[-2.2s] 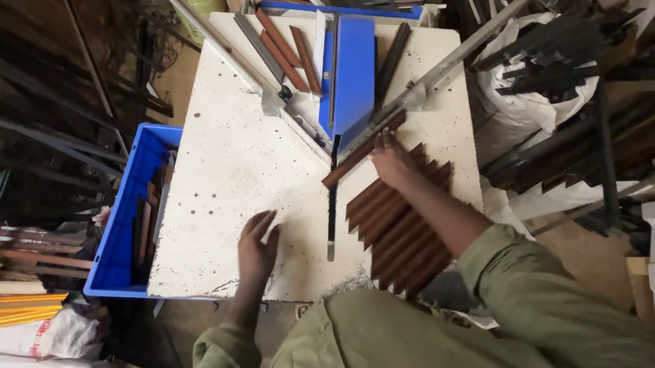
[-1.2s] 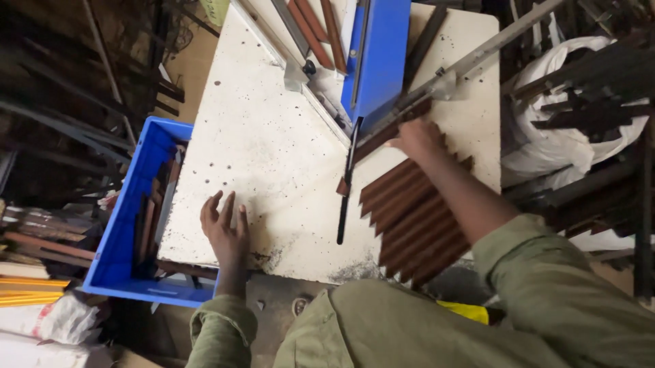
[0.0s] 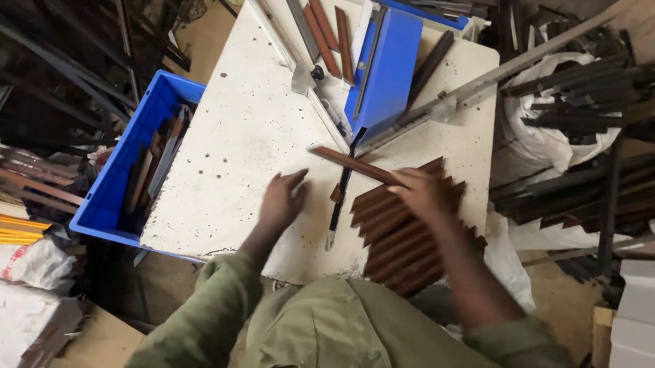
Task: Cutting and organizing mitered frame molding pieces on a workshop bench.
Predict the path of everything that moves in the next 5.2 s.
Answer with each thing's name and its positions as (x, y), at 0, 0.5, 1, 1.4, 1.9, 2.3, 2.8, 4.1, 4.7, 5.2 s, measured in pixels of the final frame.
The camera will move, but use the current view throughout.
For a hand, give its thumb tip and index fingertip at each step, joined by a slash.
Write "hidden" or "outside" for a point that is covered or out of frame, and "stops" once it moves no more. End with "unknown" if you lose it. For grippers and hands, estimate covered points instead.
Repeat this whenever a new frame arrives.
short brown molding strip: (356, 167) (327, 132) (326, 134) (323, 135) (311, 128) (242, 151) (216, 158) stops
short brown molding strip: (389, 188) (389, 188) (389, 188) (389, 188) (394, 186) (341, 160) (327, 137) (254, 175) (238, 163) (238, 163)
short brown molding strip: (389, 204) (389, 204) (389, 204) (389, 204) (389, 204) (389, 204) (389, 204) (397, 185) (322, 140) (322, 135)
left hand: (307, 185)/(308, 171) (324, 145)/(324, 122) (334, 150)/(322, 113) (333, 150)/(326, 113) (330, 149)/(333, 139) (286, 162)/(282, 165) (316, 136)/(321, 116) (264, 169)/(267, 162) (324, 145)/(324, 124) (336, 156)/(313, 110)
right hand: (390, 190)/(389, 171) (442, 219)/(444, 202) (472, 235)/(475, 217) (442, 191)/(439, 176) (438, 172)/(436, 168) (387, 187)/(395, 181) (435, 207)/(439, 196) (434, 185)/(433, 175) (419, 202)/(421, 188) (475, 223)/(478, 212)

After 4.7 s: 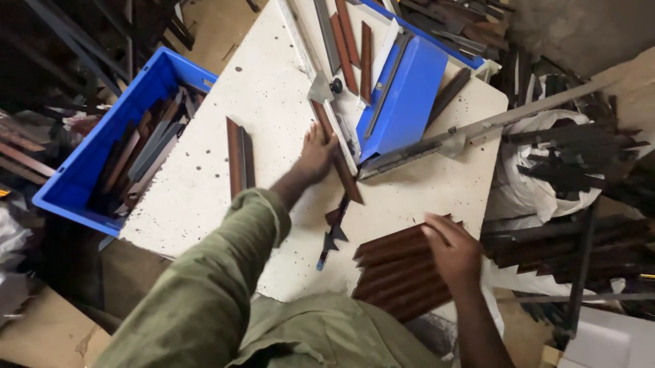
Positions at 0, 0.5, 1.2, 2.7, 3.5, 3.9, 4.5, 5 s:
short brown molding strip: (337, 151) (343, 148) (327, 147) (246, 185) stops
short brown molding strip: (402, 237) (402, 237) (402, 237) (337, 146) (283, 187) (252, 181) stops
short brown molding strip: (405, 246) (405, 246) (405, 246) (405, 246) (401, 219) (332, 164) (338, 149) (337, 147)
left hand: (331, 154)/(334, 132) (343, 167)/(328, 117) (334, 157)/(335, 146) (340, 162)/(334, 121) (270, 165)/(287, 160) (331, 184)/(328, 157) (338, 174)/(331, 129) (336, 161)/(338, 130)
right hand: (425, 229)/(429, 216) (478, 260)/(482, 249) (455, 245)/(448, 230) (452, 272)/(457, 258) (443, 225)/(437, 210) (368, 215)/(370, 201) (438, 263)/(444, 250) (444, 247)/(441, 231)

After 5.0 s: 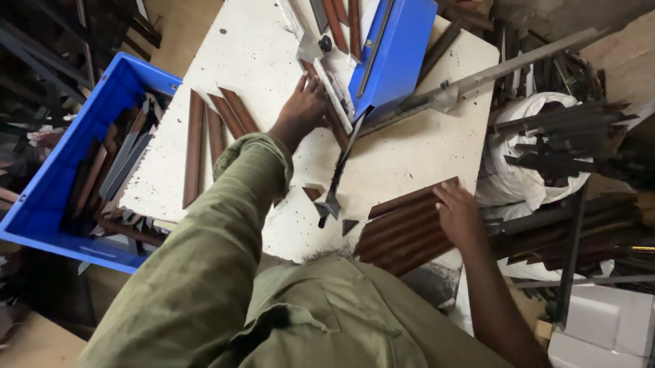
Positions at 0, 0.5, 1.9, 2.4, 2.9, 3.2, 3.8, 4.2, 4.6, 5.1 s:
short brown molding strip: (326, 107) (267, 135) (227, 112) stops
short brown molding strip: (412, 197) (407, 172) (329, 101) (316, 127) (223, 108) stops
short brown molding strip: (407, 213) (407, 213) (407, 213) (396, 216) (320, 141) (318, 119) (325, 113) (323, 115) (273, 126) (236, 107)
short brown molding strip: (406, 225) (406, 225) (406, 225) (406, 225) (406, 225) (406, 225) (406, 225) (406, 225) (395, 196) (321, 115)
left hand: (327, 129)/(328, 97) (254, 135)/(269, 133) (330, 129)/(322, 83) (309, 116)/(317, 113) (307, 157)/(310, 128) (316, 139)/(320, 113) (326, 135)/(323, 98) (322, 115)/(322, 94) (269, 137)/(281, 131) (322, 133)/(322, 110)
right hand: (438, 204)/(435, 189) (448, 183)/(439, 175) (445, 227)/(447, 217) (438, 207)/(427, 195) (368, 185)/(366, 172) (402, 205)/(405, 190) (434, 230)/(438, 217) (434, 222)/(425, 205) (437, 209)/(434, 192) (380, 187)/(381, 174)

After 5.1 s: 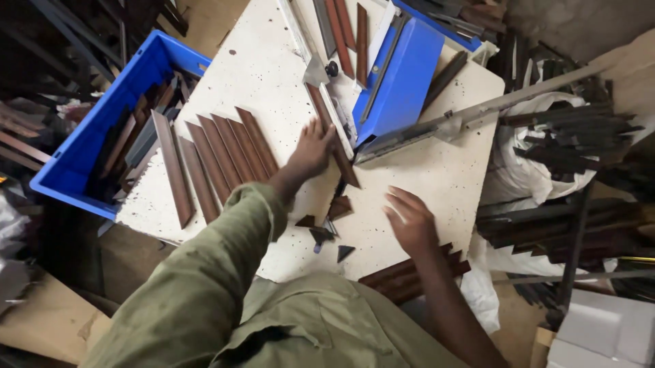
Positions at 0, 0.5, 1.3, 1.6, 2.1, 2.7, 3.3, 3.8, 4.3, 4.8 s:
short brown molding strip: (333, 136) (332, 132) (334, 146) (275, 144) (254, 124) stops
short brown molding strip: (403, 267) (403, 267) (403, 267) (411, 261) (330, 154) (331, 129) (329, 129) (280, 141) (259, 119) (259, 119)
short brown molding strip: (409, 277) (409, 277) (409, 277) (409, 277) (409, 277) (409, 277) (409, 277) (414, 273) (330, 165) (329, 131)
left hand: (330, 149)/(331, 126) (331, 154)/(325, 115) (323, 128)/(327, 122) (257, 151)/(278, 143) (325, 167)/(318, 144) (326, 148)/(325, 102) (328, 144)/(329, 103) (266, 137)/(283, 128) (321, 169)/(320, 153) (314, 130)/(325, 111)
right hand: (385, 208)/(387, 195) (436, 251)/(440, 240) (447, 243)/(433, 233) (442, 255)/(441, 245) (370, 191)/(367, 181) (440, 241)/(442, 234) (436, 264)/(435, 249) (443, 271)/(436, 257) (365, 192)/(366, 185) (421, 242)/(421, 234)

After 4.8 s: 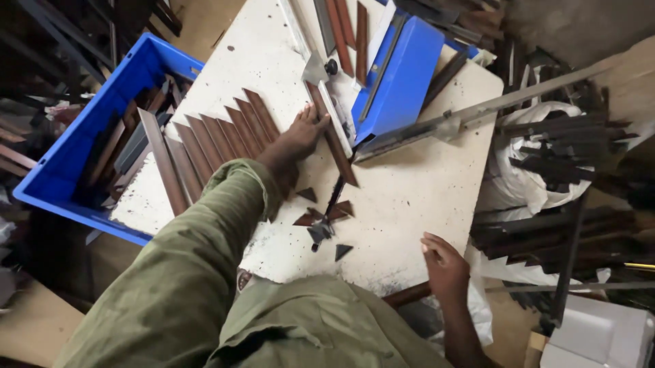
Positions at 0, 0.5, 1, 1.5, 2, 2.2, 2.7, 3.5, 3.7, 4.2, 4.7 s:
short brown molding strip: (332, 134) (332, 134) (329, 141) (282, 135) (283, 139) (283, 139) (283, 139) (283, 139) hidden hidden hidden
short brown molding strip: (414, 293) (414, 293) (418, 275) (340, 167) (330, 133) (330, 134) (330, 129) (273, 137) hidden hidden hidden
bundle of mitered brown strips: hidden hidden hidden hidden hidden hidden hidden hidden (233, 169) (262, 146) (174, 111)
left hand: (316, 132)/(327, 113) (336, 149)/(323, 104) (322, 130)/(336, 124) (297, 159)/(311, 152) (313, 126)/(322, 105) (326, 149)/(321, 103) (331, 146)/(322, 102) (233, 162)/(257, 144) (193, 169)/(177, 140) (253, 141)/(240, 133) (161, 282)/(145, 263)
right hand: (423, 247)/(422, 239) (461, 278)/(462, 270) (451, 279)/(445, 263) (371, 202)/(376, 185) (414, 249)/(420, 235) (421, 251)/(427, 238) (452, 281)/(458, 269) (363, 221)/(362, 209) (302, 159)/(303, 138) (268, 153)/(271, 155) (176, 90)/(191, 87)

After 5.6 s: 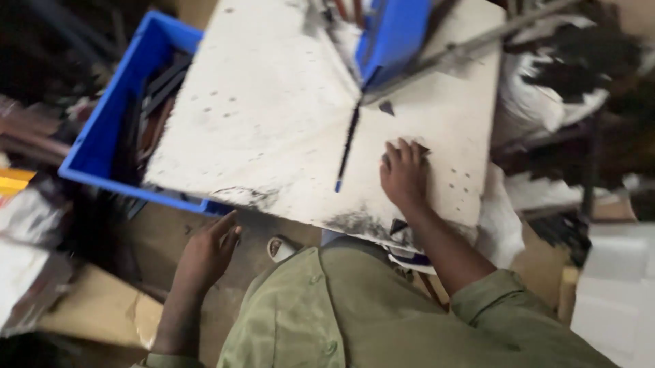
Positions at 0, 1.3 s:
left hand: (237, 231)/(232, 214) (267, 357)/(260, 336)
right hand: (381, 166)/(388, 145) (428, 227)/(420, 219)

